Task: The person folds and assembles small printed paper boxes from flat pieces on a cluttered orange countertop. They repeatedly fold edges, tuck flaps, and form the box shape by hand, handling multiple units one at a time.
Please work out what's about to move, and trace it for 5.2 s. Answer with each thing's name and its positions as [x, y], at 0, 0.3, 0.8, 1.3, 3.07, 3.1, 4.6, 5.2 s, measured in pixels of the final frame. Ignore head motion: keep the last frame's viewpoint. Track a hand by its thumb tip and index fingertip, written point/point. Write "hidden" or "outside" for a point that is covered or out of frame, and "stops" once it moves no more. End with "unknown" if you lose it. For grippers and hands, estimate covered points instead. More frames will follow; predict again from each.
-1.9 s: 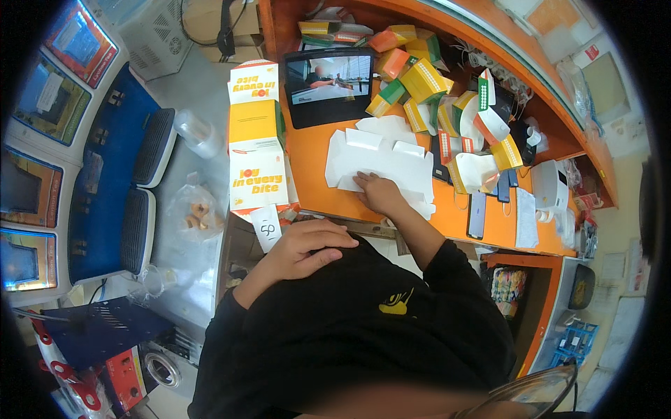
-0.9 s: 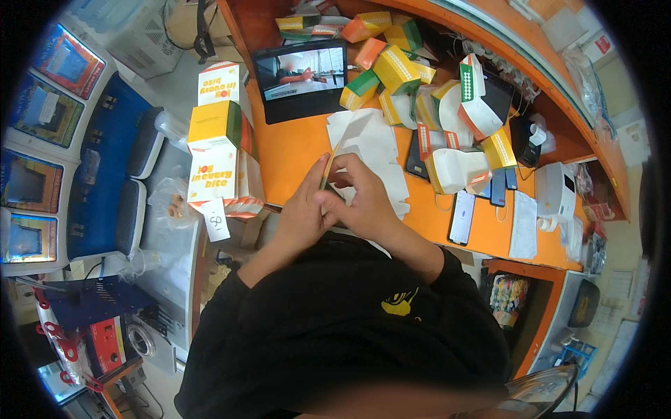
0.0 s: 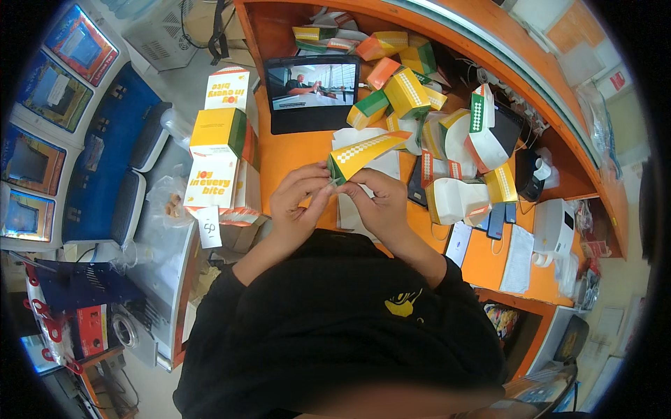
printed paper burger box: [362, 155] [365, 153] [367, 159] [333, 157] [394, 197] [394, 199] [364, 141] [346, 168]
left hand: [326, 189]/[327, 183] [335, 191]/[323, 153] [309, 176]/[301, 153] [318, 175]/[322, 169] [328, 187]/[325, 188] [329, 187]/[326, 187] [334, 181]/[337, 167] [354, 195]/[361, 193]
right hand: [344, 187]/[344, 182] [333, 203]/[330, 180] [397, 160]/[409, 155] [349, 194]/[353, 186] [349, 190]/[347, 180] [347, 192]/[345, 182] [327, 209]/[327, 184] [391, 167]/[397, 164]

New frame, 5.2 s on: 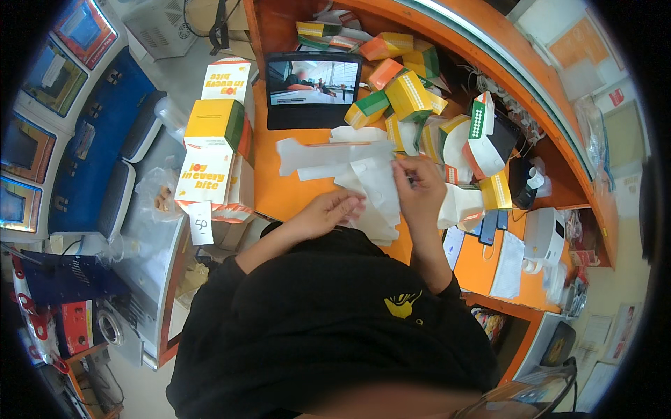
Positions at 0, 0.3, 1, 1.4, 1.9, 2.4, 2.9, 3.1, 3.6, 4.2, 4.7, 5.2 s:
printed paper burger box: [346, 168] [325, 172] [301, 190] [317, 169] [317, 165] [330, 179] [337, 179] [358, 184] [353, 159] [347, 174] [356, 175] [329, 189]
left hand: [353, 195]/[358, 193] [334, 171]/[339, 163] [343, 191]/[341, 176] [352, 207]/[354, 188] [287, 159]/[305, 156] [330, 180]/[331, 173] [338, 186]/[346, 174] [323, 173]/[318, 154] [339, 186]/[334, 182] [320, 172]/[314, 183] [331, 184]/[329, 185] [296, 165]/[281, 147]
right hand: [392, 169]/[398, 166] [350, 199]/[357, 196] [346, 194]/[352, 192] [330, 199]/[325, 186] [336, 191]/[332, 181] [338, 188]/[344, 178] [345, 177]/[349, 162] [377, 163]/[384, 146] [347, 172]/[350, 168] [338, 186]/[334, 181] [338, 182]/[338, 178] [361, 185]/[363, 167]

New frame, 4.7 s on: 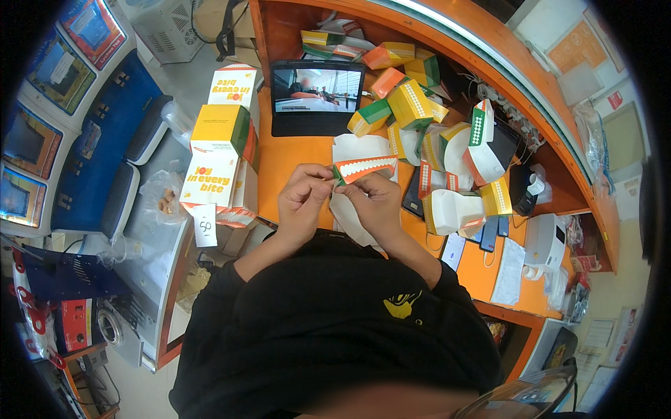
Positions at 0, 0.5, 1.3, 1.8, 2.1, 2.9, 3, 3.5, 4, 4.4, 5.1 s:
printed paper burger box: [359, 180] [332, 194] [342, 212] [354, 158] [348, 180] [320, 181] [309, 133] [327, 42] stops
thick stack of flat box blanks: [365, 150] [365, 150] [365, 150] [365, 150] [365, 150] [365, 150] [365, 150] [365, 150] [365, 150] [365, 178] [398, 103]
left hand: [334, 189]/[332, 190] [300, 170]/[285, 153] [304, 189]/[322, 189] [341, 222]/[312, 158] [333, 208]/[328, 162] [294, 179]/[283, 154] [295, 183]/[267, 148] [302, 194]/[277, 155] [332, 175]/[326, 171] [337, 167]/[335, 172] [324, 177]/[329, 163]
right hand: [341, 188]/[341, 183] [363, 189]/[366, 172] [366, 193]/[365, 202] [384, 162]/[409, 137] [367, 176]/[360, 161] [350, 180]/[344, 174] [353, 157]/[346, 153] [352, 87]/[358, 76] [380, 166]/[400, 153] [382, 163]/[388, 157] [402, 164]/[415, 149]

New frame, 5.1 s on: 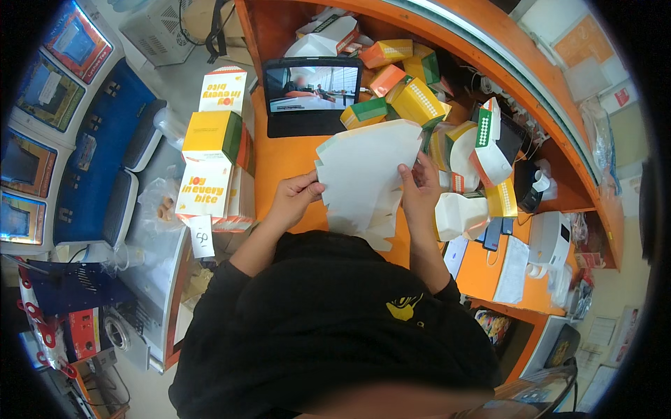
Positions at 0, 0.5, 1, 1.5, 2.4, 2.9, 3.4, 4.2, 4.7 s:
thick stack of flat box blanks: [364, 175] [342, 204] [323, 230] [320, 221] [323, 217] [308, 242] [447, 191] [461, 184] [350, 200]
thin stack of flat box blanks: hidden hidden hidden hidden [335, 138] [309, 163] [322, 166] [331, 158] [325, 162]
left hand: [320, 182]/[326, 167] [306, 187]/[310, 171] [296, 187]/[302, 176] [291, 190]/[297, 180] [267, 190]/[288, 171] [285, 180]/[286, 180] [299, 186]/[302, 182] [303, 166]/[304, 170] [323, 212]/[323, 176]
right hand: [402, 166]/[416, 149] [393, 176]/[408, 155] [390, 181]/[406, 160] [382, 186]/[403, 166] [366, 199]/[382, 186] [373, 209]/[390, 195] [487, 197]/[519, 174] [494, 201]/[527, 183] [407, 197]/[423, 171]

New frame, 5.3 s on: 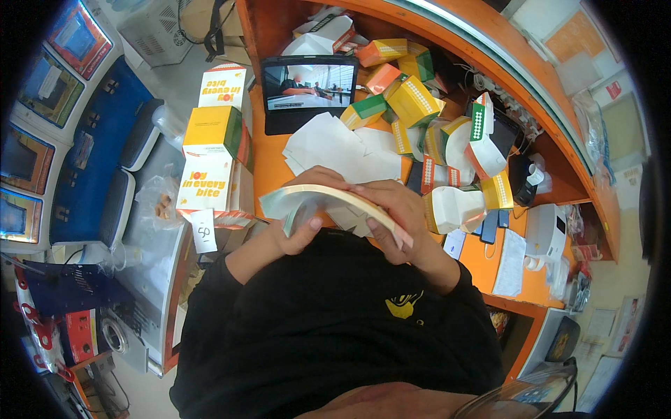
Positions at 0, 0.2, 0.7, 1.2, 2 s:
thick stack of flat box blanks: [338, 199] [317, 203] [376, 196] [344, 183] [328, 173]
left hand: [324, 217]/[334, 186] [319, 206]/[308, 183] [360, 243]/[362, 187] [307, 219]/[336, 161] [270, 151]/[282, 138]
right hand: [364, 223]/[355, 195] [349, 248]/[333, 212] [381, 200]/[389, 168] [345, 196]/[357, 158] [357, 183]/[356, 148]

